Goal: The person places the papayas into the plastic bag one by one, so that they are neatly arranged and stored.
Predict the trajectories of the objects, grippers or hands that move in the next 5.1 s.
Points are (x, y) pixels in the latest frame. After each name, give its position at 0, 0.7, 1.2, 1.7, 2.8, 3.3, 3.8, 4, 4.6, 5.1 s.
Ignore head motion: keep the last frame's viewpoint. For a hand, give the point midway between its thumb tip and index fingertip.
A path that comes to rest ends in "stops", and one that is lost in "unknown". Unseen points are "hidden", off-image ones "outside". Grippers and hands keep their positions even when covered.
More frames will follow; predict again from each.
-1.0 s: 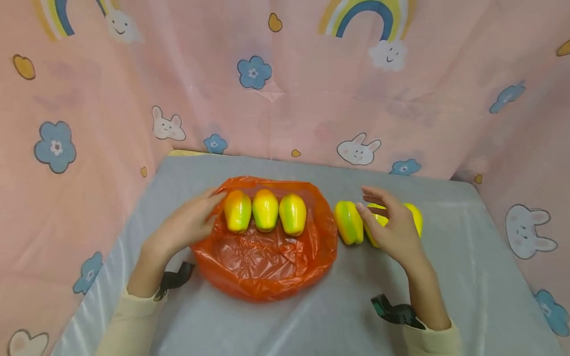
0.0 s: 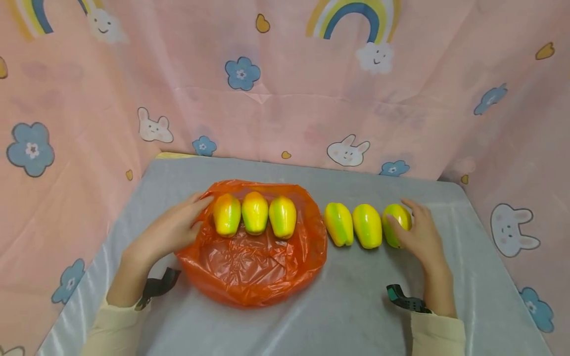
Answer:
yellow-green papaya: (396, 224) (396, 225) (396, 225) (396, 225) (390, 212) (370, 209) (342, 209) (326, 211) (286, 224) (264, 234)
right hand: (401, 208) (403, 213) (402, 213) (403, 214) (398, 201) (375, 201) (347, 202) (332, 206) (291, 219) (270, 227)

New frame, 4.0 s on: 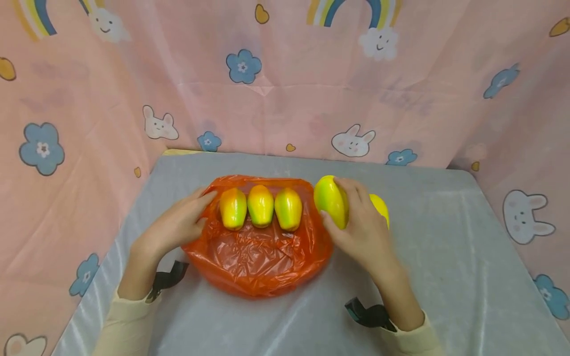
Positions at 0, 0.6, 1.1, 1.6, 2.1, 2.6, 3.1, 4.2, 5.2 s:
yellow-green papaya: (330, 202) (291, 215) (270, 226) (238, 240) (229, 247) stops
right hand: (337, 197) (296, 211) (275, 220) (244, 236) (237, 240) (237, 241) (238, 238) (289, 222) (353, 200)

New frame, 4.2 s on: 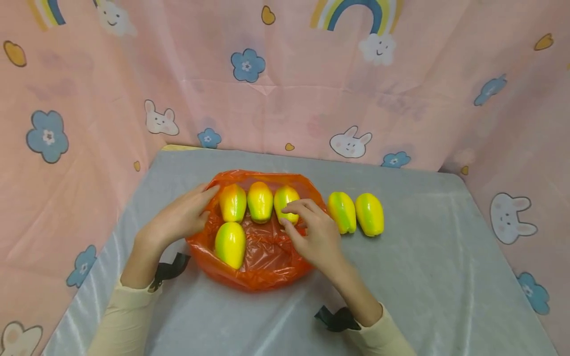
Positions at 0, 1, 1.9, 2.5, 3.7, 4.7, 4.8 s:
yellow-green papaya: (370, 214) (370, 214) (369, 213) (370, 213) (376, 208) (369, 199) (368, 199)
right hand: (290, 217) (351, 198) (371, 204) (376, 203) (383, 200) (377, 191) (376, 191)

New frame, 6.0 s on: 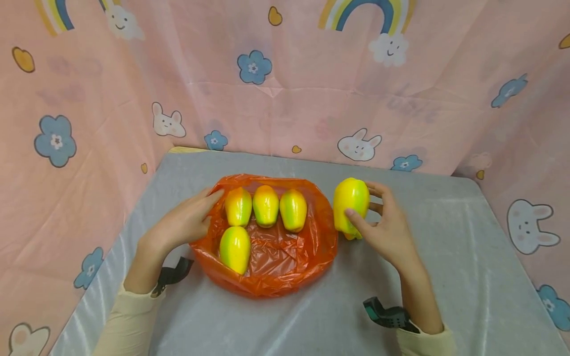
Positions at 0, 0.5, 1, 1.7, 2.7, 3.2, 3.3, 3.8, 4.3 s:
yellow-green papaya: (351, 206) (327, 212) (303, 221) (276, 241) (258, 250) stops
right hand: (362, 198) (339, 206) (313, 214) (286, 231) (273, 241) (278, 237) (280, 235) (295, 224) (330, 202)

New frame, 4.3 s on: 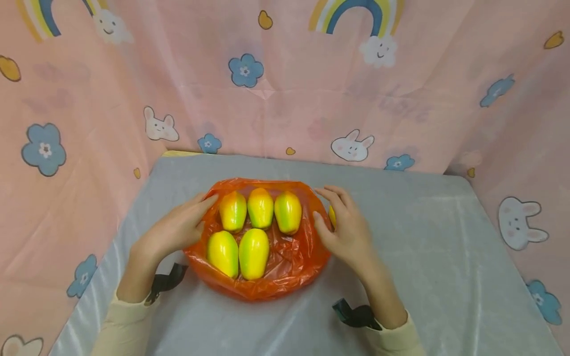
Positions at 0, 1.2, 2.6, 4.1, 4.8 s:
yellow-green papaya: (334, 216) (341, 216) (345, 212) (327, 212) (291, 234)
right hand: (323, 203) (342, 208) (351, 204) (335, 205) (298, 226)

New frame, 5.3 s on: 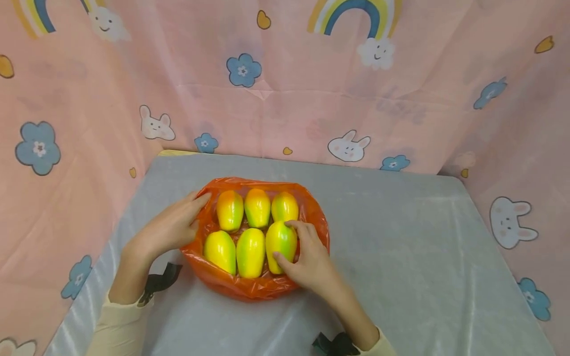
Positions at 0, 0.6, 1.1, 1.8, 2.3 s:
right hand: (289, 239) (289, 252) (292, 251) (289, 249) (298, 235)

